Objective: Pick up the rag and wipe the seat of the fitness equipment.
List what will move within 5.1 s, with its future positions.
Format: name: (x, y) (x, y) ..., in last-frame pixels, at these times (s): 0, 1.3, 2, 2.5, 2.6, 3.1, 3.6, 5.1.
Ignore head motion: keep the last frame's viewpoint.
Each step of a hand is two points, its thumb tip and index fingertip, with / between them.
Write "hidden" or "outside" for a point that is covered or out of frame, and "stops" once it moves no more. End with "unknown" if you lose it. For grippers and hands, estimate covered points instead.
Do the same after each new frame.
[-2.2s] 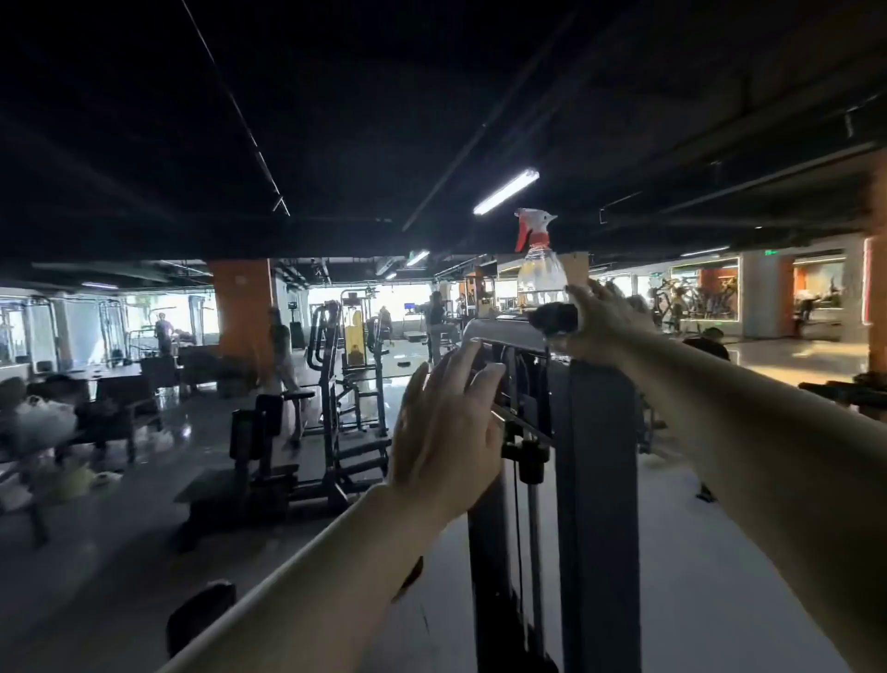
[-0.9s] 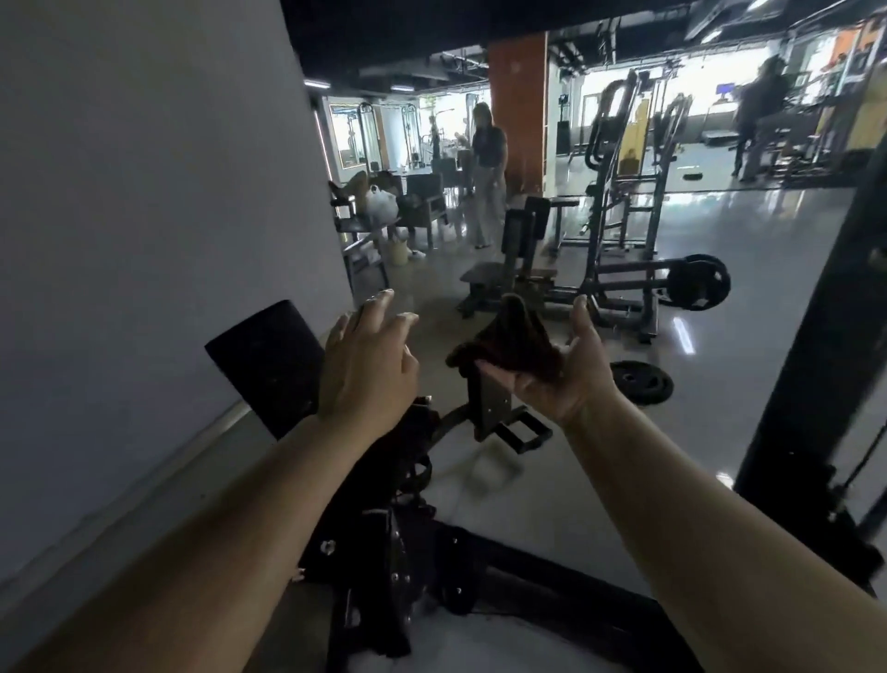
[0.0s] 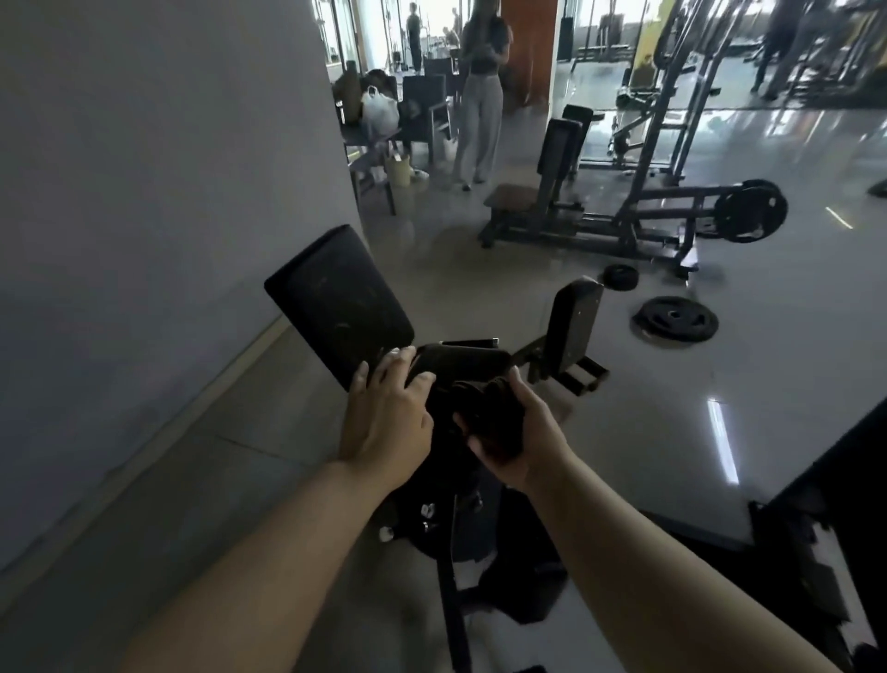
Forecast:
dark brown rag: (492, 413) (469, 373) (481, 363) (476, 365) (472, 360) (477, 370) (489, 348) (490, 364)
left hand: (419, 400)/(430, 364) (430, 361)/(437, 354) (453, 373)/(458, 366) (451, 373)/(455, 367) (452, 378)/(454, 366) (452, 371)/(454, 366) stops
right hand: (507, 372)/(470, 390) (470, 370)/(479, 366) (468, 368)/(473, 363) (457, 378)/(466, 377) (457, 369)/(464, 363) (459, 387)/(467, 377) (475, 361)/(480, 352) (478, 374)/(487, 365)

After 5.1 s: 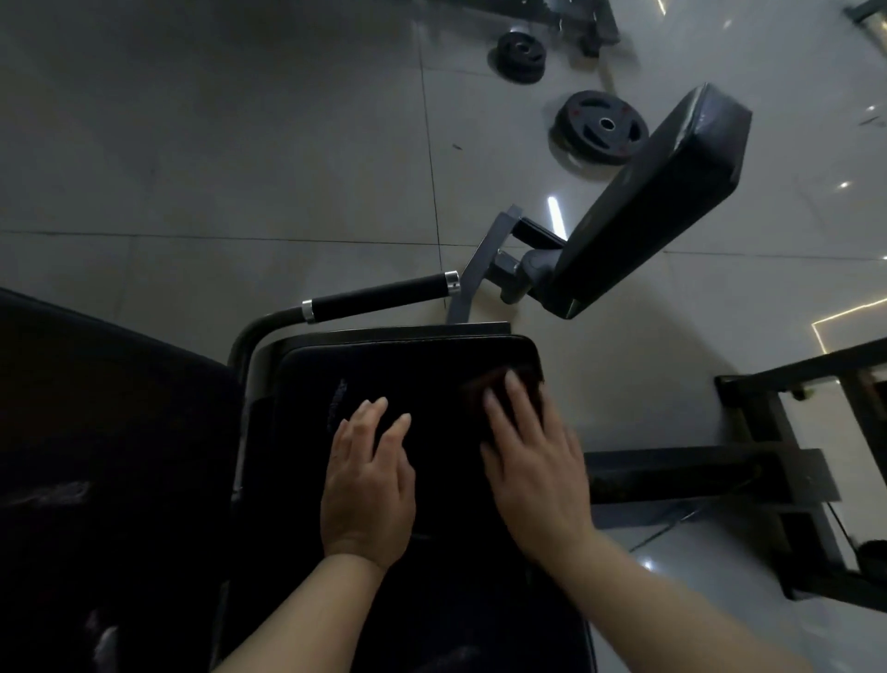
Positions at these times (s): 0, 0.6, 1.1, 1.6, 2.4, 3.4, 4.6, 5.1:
dark brown rag: (502, 397) (528, 404) (438, 414) (440, 361) (448, 452) (504, 506) (559, 458) (536, 470)
left hand: (397, 446)/(400, 417) (399, 447)/(400, 417) (386, 448)/(388, 430) (380, 509)/(374, 459) (362, 511)/(370, 465) (404, 552)/(377, 489) stops
right hand: (483, 444)/(487, 395) (494, 451)/(504, 402) (436, 496)/(406, 434) (413, 415)/(405, 360) (426, 520)/(420, 460) (477, 578)/(477, 509) (511, 485)/(538, 428) (500, 514)/(504, 456)

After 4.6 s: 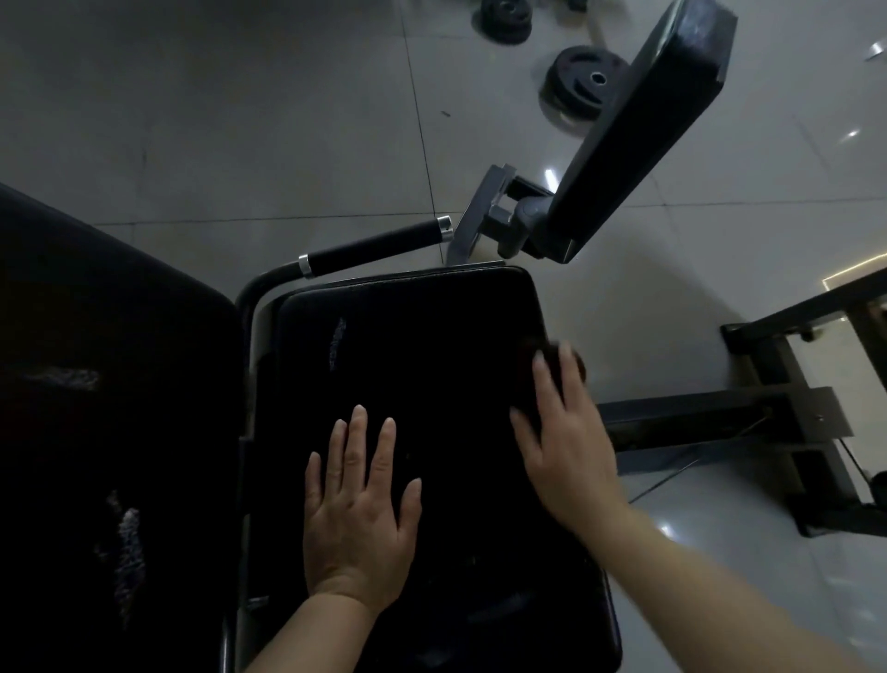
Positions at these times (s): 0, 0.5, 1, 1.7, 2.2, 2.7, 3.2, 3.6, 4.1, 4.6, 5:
dark brown rag: (557, 375) (535, 388) (452, 441) (402, 280) (428, 303) (421, 362) (400, 392) (405, 457) (433, 455) (470, 480) (478, 413)
left hand: (410, 472)/(384, 422) (412, 471)/(383, 421) (394, 478)/(378, 425) (383, 475)/(368, 428) (370, 476)/(361, 437) (362, 503)/(336, 454) (357, 509)/(343, 454) stops
right hand: (512, 404)/(535, 349) (502, 432)/(504, 379) (453, 514)/(424, 461) (385, 308)/(380, 259) (406, 346)/(396, 296) (404, 417)/(393, 364) (393, 455)/(381, 402) (401, 532)/(381, 472) (405, 526)/(390, 467) (462, 559)/(439, 501) (467, 476)/(447, 425)

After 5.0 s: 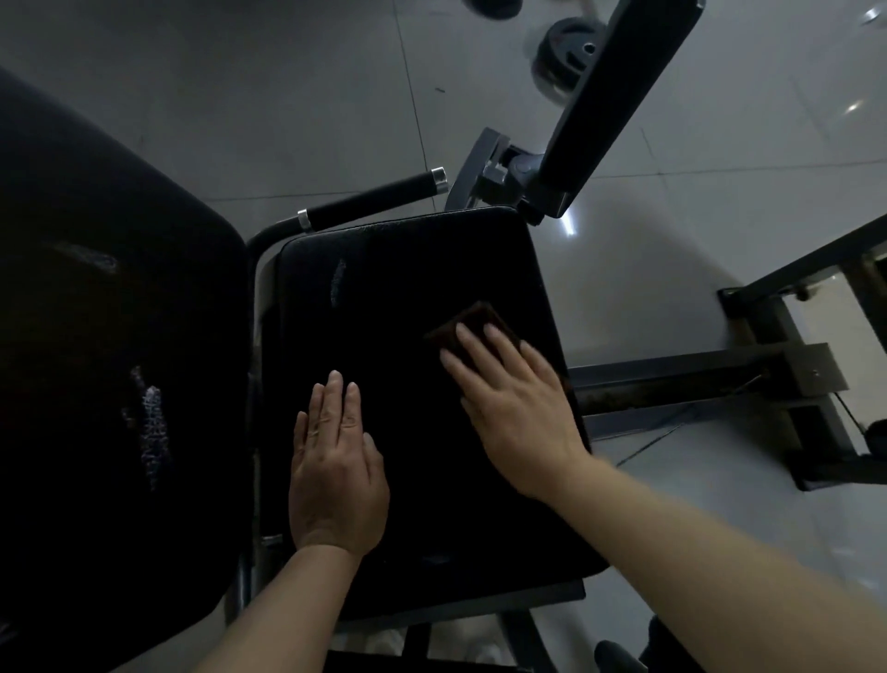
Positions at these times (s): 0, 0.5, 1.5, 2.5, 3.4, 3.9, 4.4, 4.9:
dark brown rag: (474, 339) (503, 271) (572, 397) (544, 305) (498, 458) (436, 450) (411, 384) (414, 373)
left hand: (363, 430)/(347, 387) (367, 429)/(349, 386) (365, 430)/(352, 388) (365, 431)/(350, 386) (366, 432)/(354, 388) (353, 464)/(341, 417) (344, 467)/(334, 421) (342, 468)/(335, 425)
right hand: (465, 397)/(445, 353) (486, 314)/(477, 269) (539, 442)/(548, 386) (519, 338)/(526, 287) (494, 541)/(466, 484) (439, 536)/(399, 480) (403, 455)/(375, 401) (388, 430)/(376, 375)

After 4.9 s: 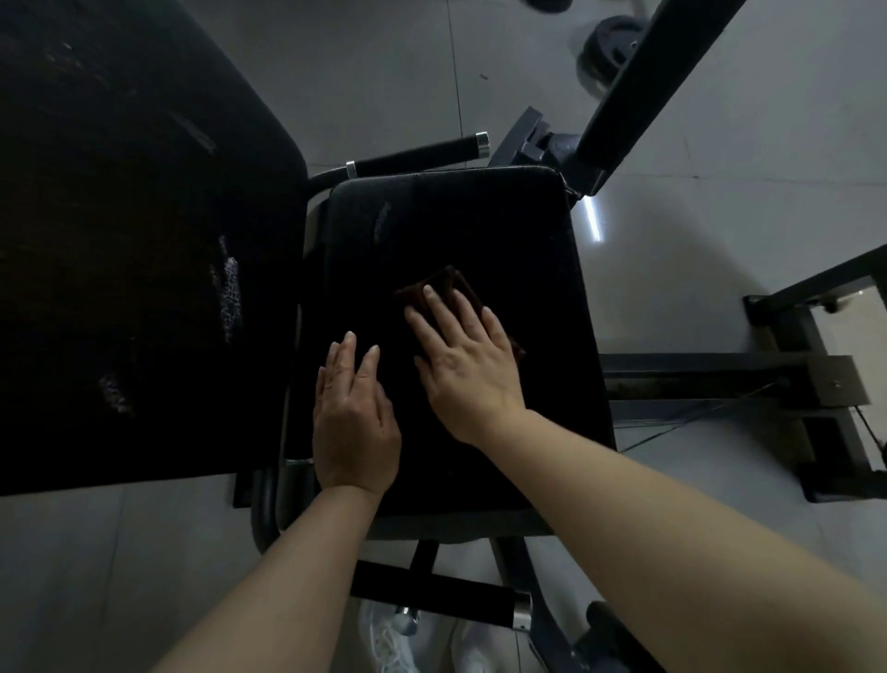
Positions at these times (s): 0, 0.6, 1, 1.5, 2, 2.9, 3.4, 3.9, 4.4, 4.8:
dark brown rag: (446, 305) (434, 309) (459, 399) (471, 346) (471, 412) (582, 387) (594, 372) (582, 349) (573, 368) (527, 439)
left hand: (373, 382)/(368, 348) (363, 400)/(357, 361) (364, 397)/(359, 363) (378, 400)/(376, 361) stops
right hand: (417, 354)/(411, 305) (400, 361)/(402, 303) (408, 432)/(411, 375) (445, 370)/(439, 321) (446, 480)/(437, 423) (538, 428)/(572, 380) (570, 392)/(612, 353) (550, 364)/(572, 322) (535, 388)/(563, 341) (499, 491)/(510, 434)

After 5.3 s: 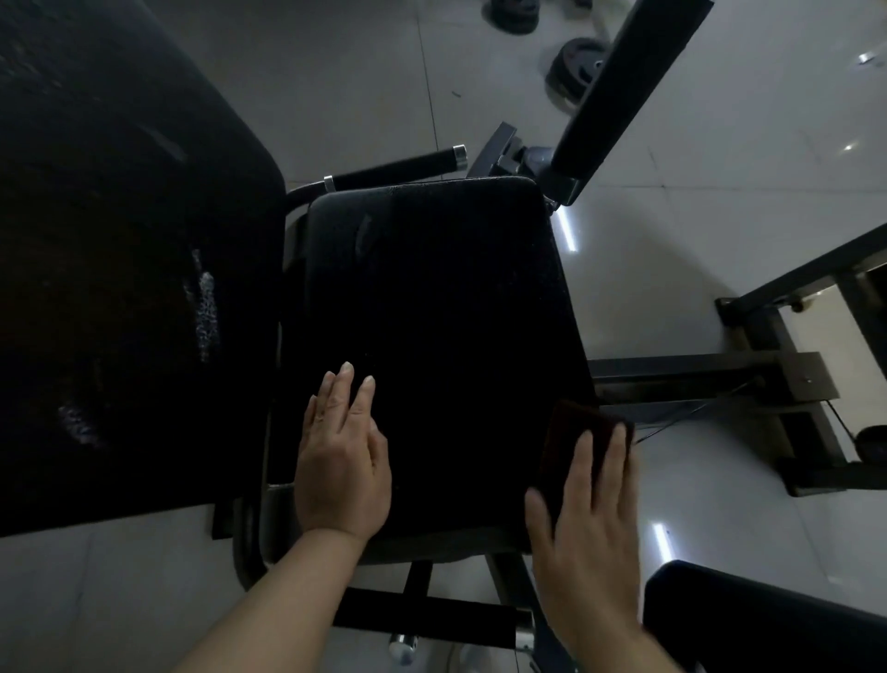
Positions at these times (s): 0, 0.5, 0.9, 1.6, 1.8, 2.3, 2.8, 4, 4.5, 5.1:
dark brown rag: (585, 441) (591, 497) (564, 324) (547, 315) (529, 223) (441, 217) (420, 202) (386, 218) (399, 206) (391, 195)
left hand: (365, 417)/(365, 380) (365, 417)/(365, 380) (368, 417)/(365, 379) (366, 417)/(365, 380) (367, 420)/(366, 379) (366, 424)/(364, 377) (367, 411)/(369, 379) (395, 177)/(360, 167) (423, 165)/(404, 190) (415, 186)/(389, 156)
right hand: (530, 486)/(583, 432) (534, 531)/(592, 472) (530, 333)/(575, 290) (509, 343)/(541, 297) (493, 242)/(527, 201) (416, 258)/(421, 205) (394, 238)/(389, 190) (471, 248)/(476, 210) (465, 260)/(476, 224) (465, 256)/(473, 223)

